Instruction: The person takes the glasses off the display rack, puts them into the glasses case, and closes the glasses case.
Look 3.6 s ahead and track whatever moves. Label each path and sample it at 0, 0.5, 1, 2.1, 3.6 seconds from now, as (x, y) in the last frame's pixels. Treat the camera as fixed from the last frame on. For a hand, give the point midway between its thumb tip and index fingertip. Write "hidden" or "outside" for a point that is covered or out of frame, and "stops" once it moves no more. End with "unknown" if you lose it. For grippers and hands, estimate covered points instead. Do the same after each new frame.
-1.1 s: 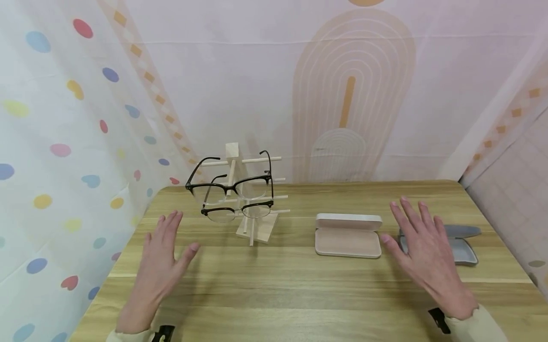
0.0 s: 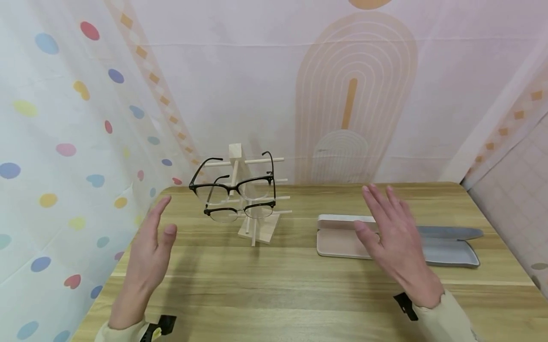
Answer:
left hand: (162, 205) (158, 196) (157, 187) (167, 179) (179, 178)
right hand: (345, 204) (329, 201) (310, 195) (273, 172) (255, 170)

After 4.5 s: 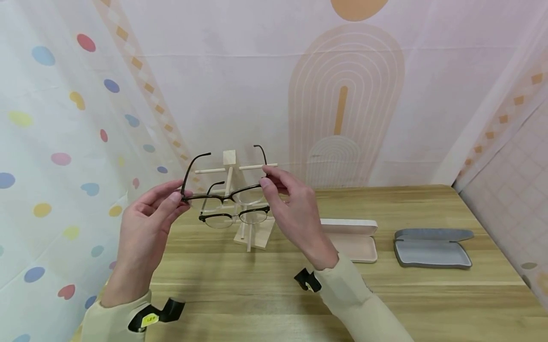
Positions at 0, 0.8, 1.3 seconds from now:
black-framed glasses: (227, 197) (231, 204) (240, 208)
right hand: (250, 174) (262, 178) (274, 181)

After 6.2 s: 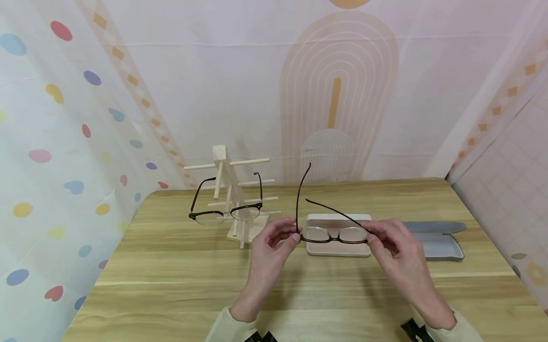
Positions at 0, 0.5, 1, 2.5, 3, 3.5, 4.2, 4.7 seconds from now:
left hand: (286, 228) (285, 229) (283, 229) (285, 234) (284, 237) (284, 239) (284, 242) (285, 244)
right hand: (353, 230) (350, 233) (348, 235) (346, 236) stops

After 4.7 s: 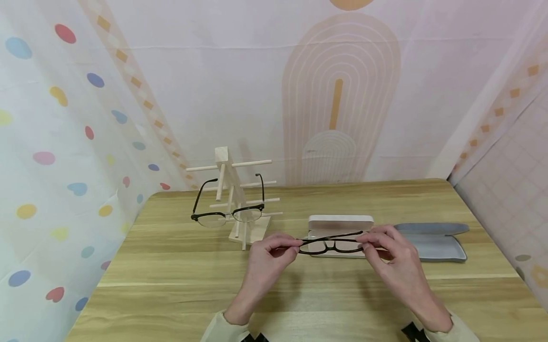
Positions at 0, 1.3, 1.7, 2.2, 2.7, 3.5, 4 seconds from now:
black-framed glasses: (330, 246) (335, 244) (337, 246) (338, 246) (339, 243) stops
left hand: (286, 245) (288, 241) (290, 238) (292, 238) (294, 234) stops
right hand: (347, 241) (354, 242) (357, 241) (357, 239) (356, 237) (356, 233) (356, 232)

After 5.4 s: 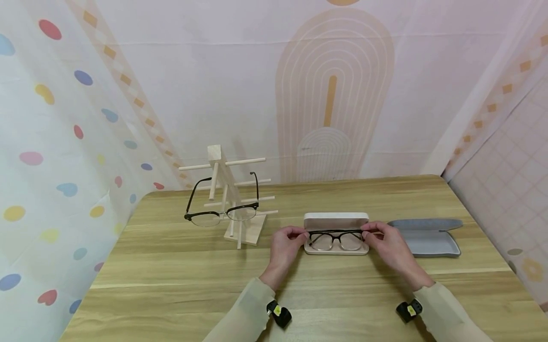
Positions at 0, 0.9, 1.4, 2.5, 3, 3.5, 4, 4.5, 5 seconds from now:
left hand: (295, 234) (295, 233) (295, 234) (288, 227) (290, 218) (297, 212) (297, 212) (297, 214) (299, 217)
right hand: (349, 231) (350, 232) (350, 232) (355, 222) (350, 213) (348, 208) (345, 208) (343, 210) (342, 214)

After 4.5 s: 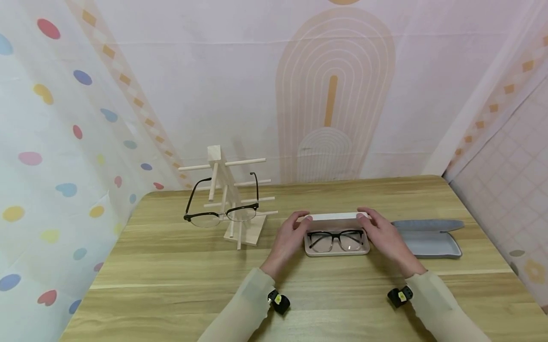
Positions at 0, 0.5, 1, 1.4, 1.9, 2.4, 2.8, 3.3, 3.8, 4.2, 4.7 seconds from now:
left hand: (297, 214) (299, 218) (299, 222) (299, 226) (300, 232) (301, 236) (301, 241) (301, 244) (301, 245) (296, 232) (292, 237)
right hand: (344, 210) (343, 214) (344, 219) (344, 222) (344, 228) (344, 232) (344, 235) (345, 240) (346, 240) (347, 234) (348, 232)

